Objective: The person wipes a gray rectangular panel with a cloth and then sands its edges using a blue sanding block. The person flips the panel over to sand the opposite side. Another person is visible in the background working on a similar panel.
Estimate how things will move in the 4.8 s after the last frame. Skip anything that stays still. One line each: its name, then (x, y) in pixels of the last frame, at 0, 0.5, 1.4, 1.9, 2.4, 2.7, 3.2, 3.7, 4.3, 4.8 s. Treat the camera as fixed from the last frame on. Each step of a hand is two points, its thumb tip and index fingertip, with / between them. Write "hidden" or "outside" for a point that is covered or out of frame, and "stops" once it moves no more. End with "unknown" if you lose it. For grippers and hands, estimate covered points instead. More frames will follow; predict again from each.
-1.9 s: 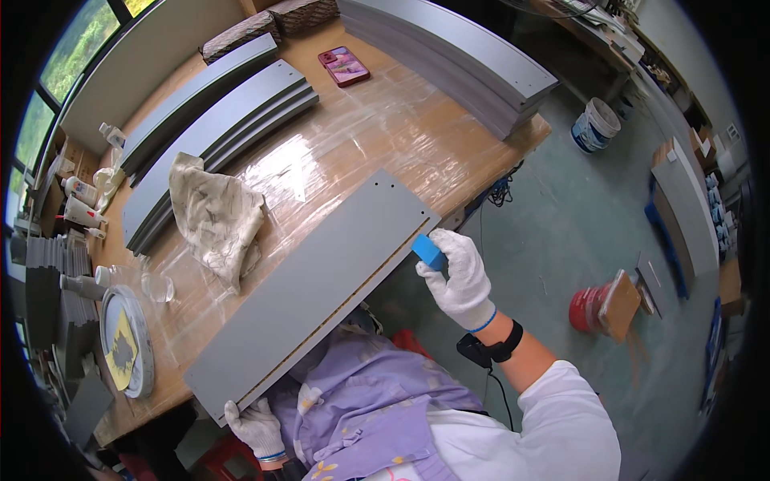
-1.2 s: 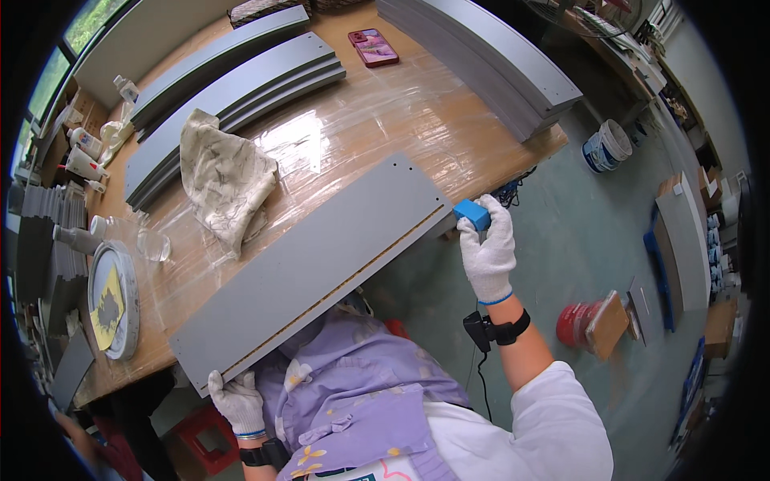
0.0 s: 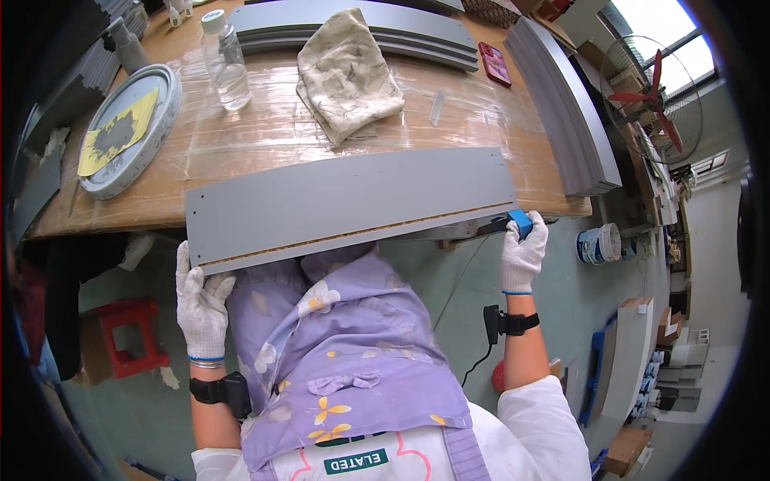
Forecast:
gray rectangular panel: (355, 202) (350, 200) (313, 208) (284, 214) (267, 219) (270, 218) (343, 200) (363, 200) (375, 215) (360, 216)
blue sanding block: (520, 224) (339, 261) (293, 263) (234, 276) (207, 286) (223, 285) (364, 250) (529, 216) (517, 253) (501, 267)
left hand: (195, 272)/(188, 242) (197, 271)/(190, 241) (207, 272)/(201, 239) (179, 270)/(207, 241) (169, 274)/(210, 241) (167, 276)/(212, 244) (158, 278)/(200, 251) (193, 263)/(216, 247) (306, 234)/(317, 229) (285, 233)/(301, 237)
right hand: (509, 225)/(530, 213) (350, 270)/(347, 243) (303, 273)/(283, 245) (251, 286)/(220, 258) (225, 293)/(189, 270) (238, 294)/(203, 271) (367, 265)/(361, 236) (520, 223)/(540, 208) (530, 256)/(522, 245) (506, 270)/(507, 255)

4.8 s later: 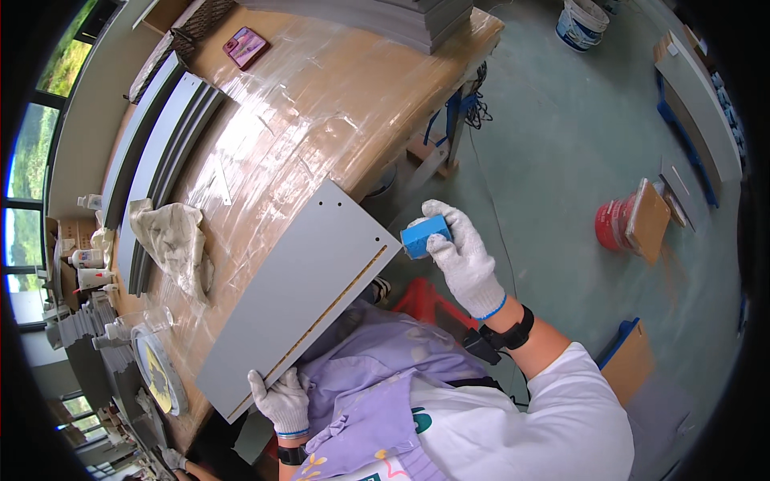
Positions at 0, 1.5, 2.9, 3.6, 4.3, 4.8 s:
gray rectangular panel: (288, 299) (312, 344) (251, 308) (262, 312) (262, 318) (254, 315)
blue sanding block: (425, 237) (390, 200) (254, 368) (330, 214) (270, 202) (270, 205)
stained white cloth: (171, 243) (171, 243) (171, 243) (171, 243) (175, 240) (201, 252)
left hand: (244, 373)/(259, 361) (251, 395)/(263, 382) (244, 363)/(257, 350) (233, 416)/(216, 416) (204, 278)/(195, 257) (234, 294)/(234, 275)
right hand: (431, 237)/(428, 208) (382, 198)/(369, 171) (253, 367)/(249, 340) (332, 194)/(320, 201) (261, 185)/(266, 189) (266, 189)/(267, 191)

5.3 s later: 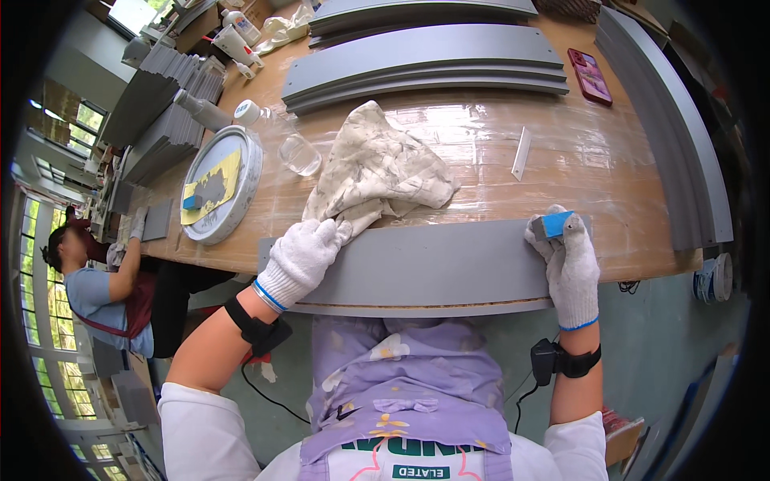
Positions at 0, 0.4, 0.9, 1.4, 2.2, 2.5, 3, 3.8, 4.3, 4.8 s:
gray rectangular panel: (421, 268) (415, 267) (404, 264) (379, 267) (371, 270) (357, 263) (327, 277) (334, 299) (337, 272) (330, 274)
blue sanding block: (553, 225) (554, 222) (562, 220) (611, 263) (548, 324) (493, 239) (268, 246) (260, 304) (253, 262) (262, 251)
stained white cloth: (377, 171) (380, 155) (415, 140) stops
left hand: (339, 238)/(332, 236) (333, 172)/(344, 148) (234, 245)/(226, 221) (269, 273)/(272, 249) (257, 276)/(287, 265) (257, 296)/(296, 275) (311, 298)/(329, 280) (310, 294)/(337, 282) (321, 291)/(351, 283) (315, 294)/(343, 285)
right hand: (575, 218)/(554, 209) (575, 215)/(554, 206) (584, 213)/(561, 207) (635, 252)/(597, 244) (574, 307)/(531, 300) (513, 222)/(481, 220) (246, 235)/(272, 233) (269, 300)/(244, 292) (264, 268)/(241, 256) (267, 252)/(248, 237)

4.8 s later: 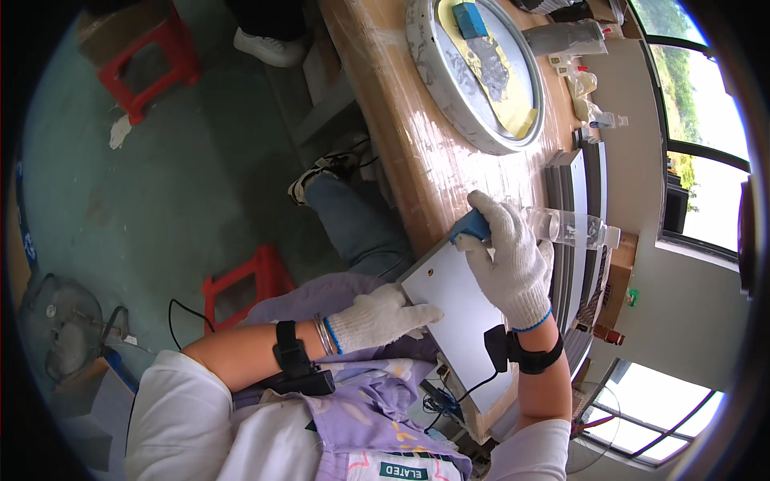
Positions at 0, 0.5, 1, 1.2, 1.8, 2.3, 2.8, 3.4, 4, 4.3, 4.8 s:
gray rectangular panel: (469, 319) (470, 312) (467, 310) (467, 310) (478, 276) (465, 308) (463, 309) (464, 323) (461, 334) (451, 338) (460, 340)
blue sanding block: (470, 227) (496, 205) (492, 209) (492, 211) (411, 274) (495, 230) (496, 252) (504, 285) (519, 345) (509, 288) (519, 376)
left hand: (438, 311)/(432, 306) (431, 311)/(431, 305) (431, 309)/(432, 299) (429, 309)/(434, 295) (415, 316)/(424, 300) (422, 309)/(428, 293) (412, 308)/(414, 300) (404, 296)/(411, 289) (407, 286)/(414, 279) (406, 280)/(413, 273) (418, 301)/(421, 303)
right hand: (471, 236)/(481, 195) (491, 213)/(506, 183) (491, 216)/(504, 186) (491, 217)/(505, 187) (416, 294)/(415, 237) (497, 231)/(506, 210) (500, 250)/(505, 241) (505, 289)/(513, 282) (516, 344)/(521, 345) (504, 299)/(511, 297) (522, 374)/(525, 373)

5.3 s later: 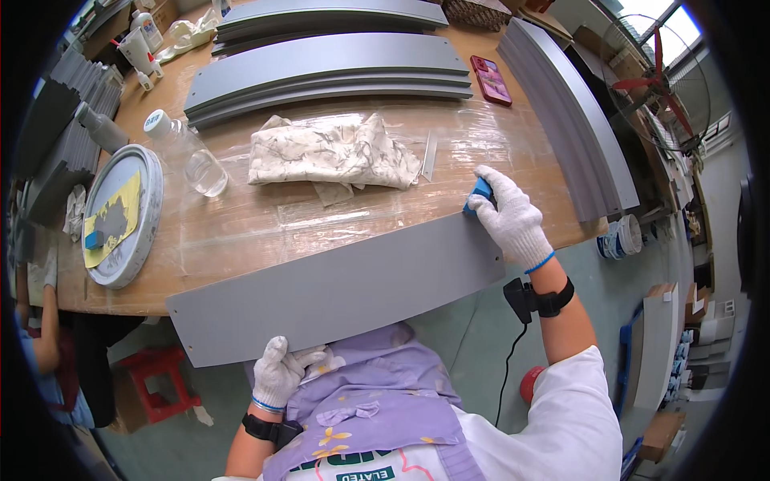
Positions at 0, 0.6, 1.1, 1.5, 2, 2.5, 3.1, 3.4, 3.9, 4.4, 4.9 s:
gray rectangular panel: (345, 287) (337, 293) (344, 290) (346, 285) (348, 285) (350, 281) (353, 277) (353, 278) (353, 275) (351, 273) (356, 270)
blue sanding block: (479, 195) (412, 212) (507, 188) (488, 188) (390, 215) (489, 194) (506, 205) (508, 235) (511, 257) (512, 275) (512, 287)
left hand: (276, 338)/(293, 332) (283, 338)/(309, 331) (282, 337)/(301, 331) (273, 336)/(288, 329) (271, 333)/(287, 323) (268, 331)/(286, 321) (265, 331)/(282, 320) stops
right hand: (473, 199)/(481, 170) (405, 225)/(411, 186) (496, 199)/(503, 168) (483, 198)/(487, 170) (399, 227)/(399, 190) (485, 202)/(496, 173) (506, 208)/(515, 191) (507, 233)/(516, 211) (509, 255)/(518, 228) (509, 281)/(520, 255) (497, 294)/(523, 280)

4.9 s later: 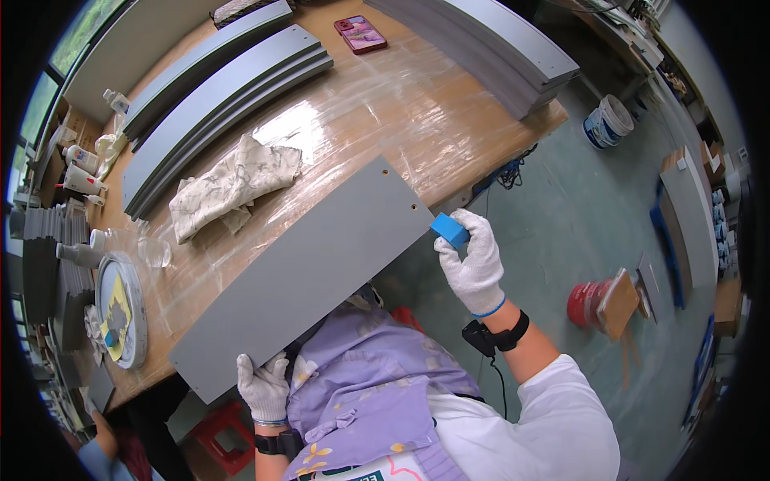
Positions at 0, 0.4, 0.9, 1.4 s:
blue sanding block: (450, 230) (463, 222) (426, 251) (478, 215)
right hand: (437, 244)/(457, 216) (447, 236)/(469, 211) (416, 264)/(433, 240) (465, 223)/(490, 201)

